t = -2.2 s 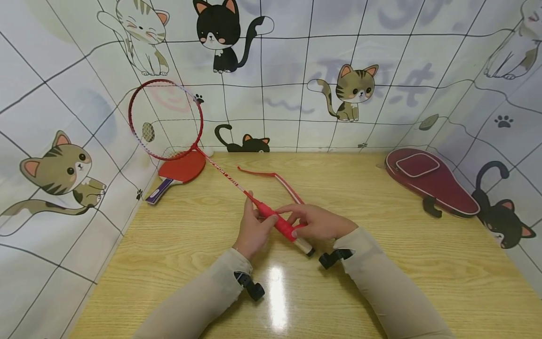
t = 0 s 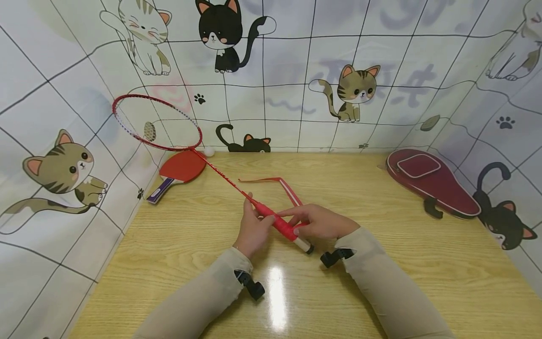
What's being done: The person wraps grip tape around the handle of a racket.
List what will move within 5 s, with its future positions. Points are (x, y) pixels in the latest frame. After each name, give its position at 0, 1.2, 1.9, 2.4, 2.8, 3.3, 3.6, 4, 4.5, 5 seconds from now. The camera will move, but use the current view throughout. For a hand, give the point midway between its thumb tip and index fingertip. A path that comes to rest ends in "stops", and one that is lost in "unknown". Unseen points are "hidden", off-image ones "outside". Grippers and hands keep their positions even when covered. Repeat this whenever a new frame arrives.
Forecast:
red grip tape: (295, 199) (293, 199) (285, 204) (283, 207) (284, 227) stops

